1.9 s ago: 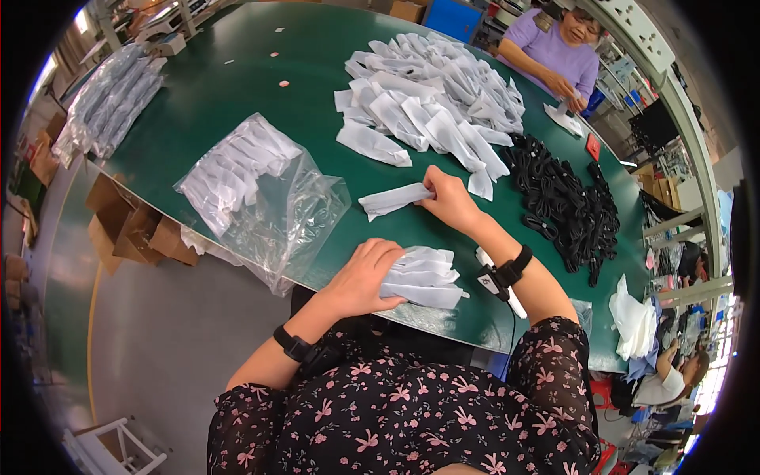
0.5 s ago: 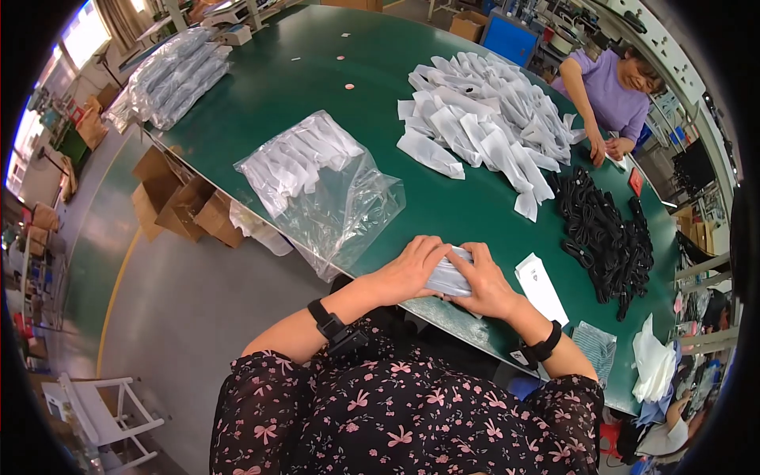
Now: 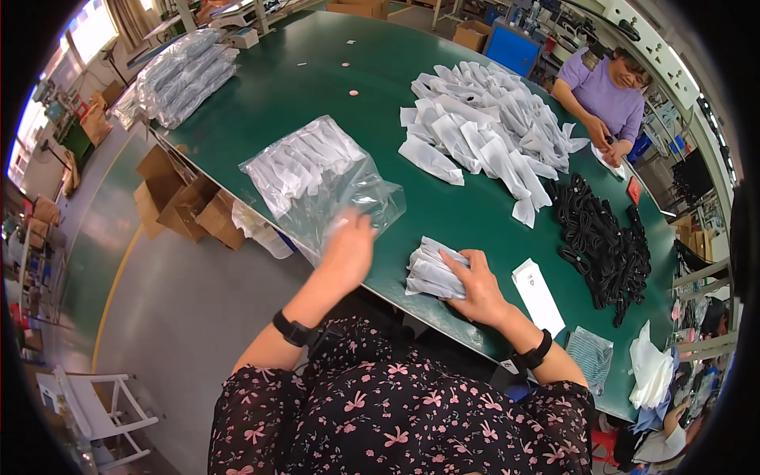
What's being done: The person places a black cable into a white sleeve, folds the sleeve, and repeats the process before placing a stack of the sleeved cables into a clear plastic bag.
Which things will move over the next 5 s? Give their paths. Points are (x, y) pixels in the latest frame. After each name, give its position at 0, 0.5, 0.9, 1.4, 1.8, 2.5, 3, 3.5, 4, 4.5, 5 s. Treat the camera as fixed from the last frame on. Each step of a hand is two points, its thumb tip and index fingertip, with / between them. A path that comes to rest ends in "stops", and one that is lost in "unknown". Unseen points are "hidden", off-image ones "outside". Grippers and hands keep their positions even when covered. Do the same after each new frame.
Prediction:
clear plastic bag of sleeved cables: (321, 184) (310, 175) (302, 172) (316, 179) (311, 186) (313, 174) (317, 166) (320, 175) stops
stack of white sleeved cables: (436, 271) (434, 270) (434, 270) (434, 270) (384, 245) (323, 154) hidden hidden hidden hidden hidden
left hand: (372, 235)/(369, 219) (316, 173)/(308, 159) (309, 166)/(303, 155) (350, 225)/(350, 214) (318, 212)/(317, 202) (366, 217)/(371, 203) (355, 216)/(360, 199) (389, 262)/(400, 248) (425, 265)/(434, 253) (435, 278)/(442, 266) (432, 257)/(429, 222)

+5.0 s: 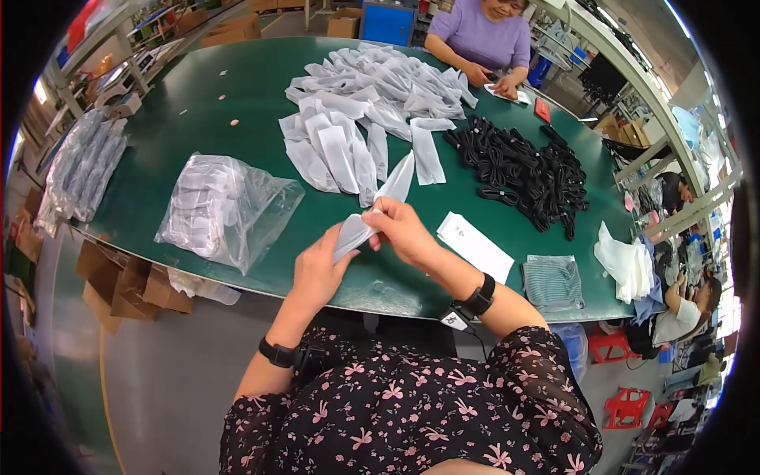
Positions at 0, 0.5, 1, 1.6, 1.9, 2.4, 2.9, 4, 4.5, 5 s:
stack of white sleeved cables: (351, 235) (387, 276) (390, 282) (389, 268) (381, 257) (389, 266) (388, 271) (391, 267) (394, 274) (395, 272)
white sleeved cable: (398, 180) (391, 186) (389, 192) (379, 249) hidden hidden hidden hidden hidden hidden
white sleeved cable: (427, 156) (427, 156) (427, 156) (427, 156) (427, 156) (431, 160) (409, 174) hidden hidden hidden
white sleeved cable: (378, 151) (378, 151) (378, 151) (378, 151) (378, 151) (378, 151) (378, 151) (396, 187) hidden hidden
white sleeved cable: (365, 172) (365, 172) (365, 172) (365, 172) (365, 172) (365, 172) (365, 172) (365, 172) (365, 172) (377, 201)
left hand: (354, 248)/(337, 217) (371, 287)/(369, 270) (372, 294)/(370, 280) (369, 278)/(369, 263) (371, 277)/(370, 257) (372, 283)/(371, 256) (371, 288)/(370, 259) (375, 295)/(382, 251) (379, 298)/(387, 260) (383, 296)/(382, 248)
right hand: (368, 207)/(374, 215) (410, 193)/(410, 180) (385, 187)/(392, 178) (394, 237)/(397, 234) (395, 261)/(390, 238) (434, 159)/(421, 147) (425, 189)/(430, 190) (418, 198)/(422, 183) (409, 230)/(399, 215) (404, 196)/(398, 189)

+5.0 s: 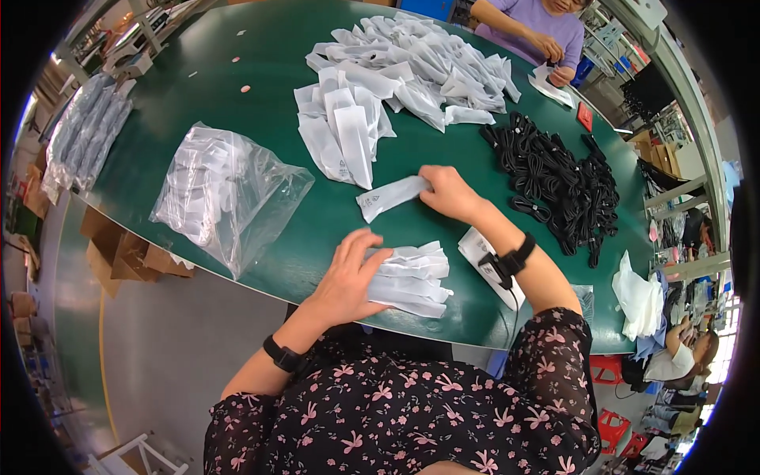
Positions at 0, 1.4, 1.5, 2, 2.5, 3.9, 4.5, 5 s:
clear plastic bag of sleeved cables: (228, 194) (228, 194) (228, 194) (201, 194) (209, 192) (246, 199) (233, 182) (225, 189)
stack of white sleeved cables: (404, 280) (388, 256) (386, 239) (259, 202) (228, 197) (216, 218) hidden hidden
left hand: (387, 303)/(392, 254) (369, 291)/(354, 242) (311, 256)/(278, 228) (212, 219)/(209, 217) (244, 216)/(241, 211) (190, 186)/(191, 170) (221, 231)/(205, 213) (265, 261)/(260, 255)
right hand: (424, 190)/(418, 181) (410, 284)/(398, 229) (400, 271)/(387, 211) (264, 222)/(253, 183) (225, 221)/(224, 195) (237, 238)/(219, 192) (223, 230)/(227, 182) (204, 221)/(212, 181)

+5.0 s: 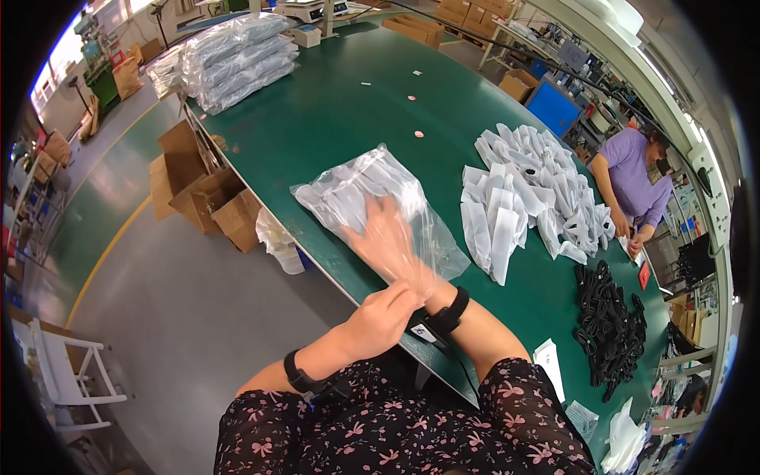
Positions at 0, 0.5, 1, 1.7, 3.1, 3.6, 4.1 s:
clear plastic bag of sleeved cables: (378, 216) (370, 213) (363, 215) (355, 233) (358, 214) (357, 210) (360, 225)
left hand: (413, 306)/(417, 300) (416, 293)/(417, 290) (344, 240)/(342, 224) (325, 175)/(320, 169) (394, 295)/(402, 286) (379, 296)/(379, 290) (338, 161)/(338, 151)
right hand: (345, 232)/(368, 201) (339, 248)/(348, 200) (358, 230)/(346, 201) (351, 228)/(335, 206) (335, 239)/(346, 239) (326, 237)/(331, 235) (363, 218)/(372, 213)

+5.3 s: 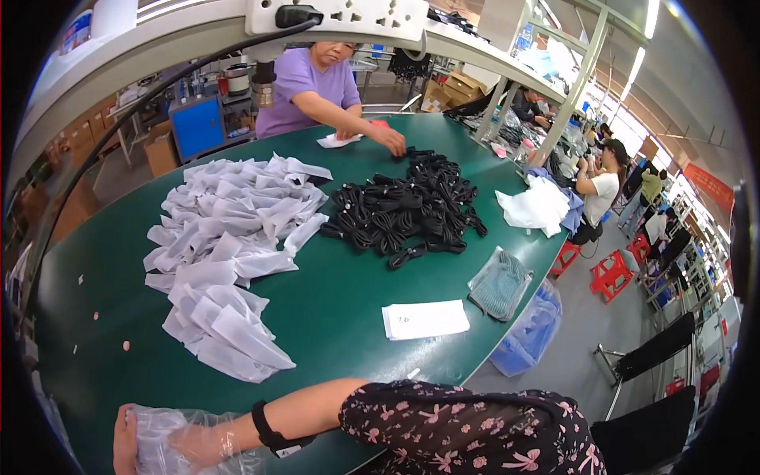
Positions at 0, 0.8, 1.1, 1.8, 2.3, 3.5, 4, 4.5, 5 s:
clear plastic bag of sleeved cables: (190, 444) (173, 440) (205, 453) (200, 453) (187, 450) (193, 446) (195, 453) (190, 456) (187, 459)
left hand: (129, 414)/(135, 409) (132, 418)/(129, 409) (134, 399)/(138, 400) (176, 442)/(151, 415) (272, 468)/(217, 437) outside outside/(140, 465) outside/(129, 472) (318, 447)/(312, 437)
right hand: (197, 471)/(174, 451) (191, 473)/(176, 453) (209, 455)/(186, 424) (212, 451)/(179, 419) (223, 465)/(187, 440) outside outside (250, 459)/(244, 455) (251, 372)/(234, 359)

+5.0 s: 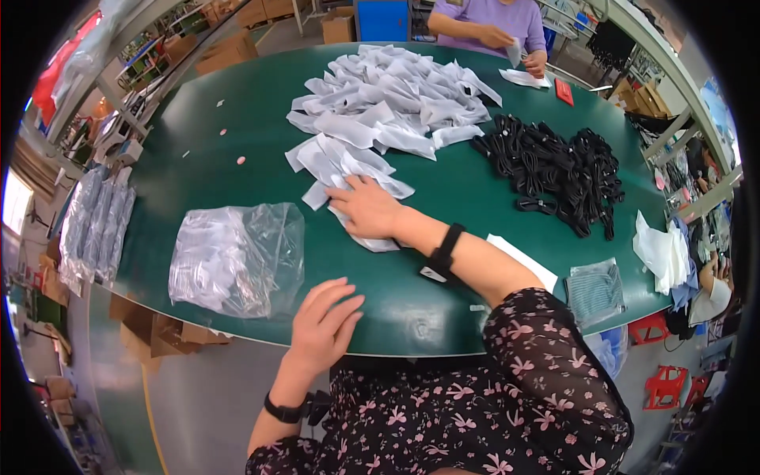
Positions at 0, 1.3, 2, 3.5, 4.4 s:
stack of white sleeved cables: hidden (381, 265) (396, 295) (422, 309) (409, 309)
white sleeved cable: hidden (427, 224) (427, 224) (397, 266) hidden
white sleeved cable: hidden (350, 214) (350, 214) (350, 214) (418, 225)
left hand: (356, 314)/(358, 301) (357, 260)/(362, 265) (393, 311)/(399, 291) (403, 312)/(409, 294) (397, 326)/(401, 293)
right hand: (347, 228)/(339, 209) (401, 270)/(398, 258) (409, 249)/(417, 238) (421, 282)/(419, 262) (409, 206)/(398, 206)

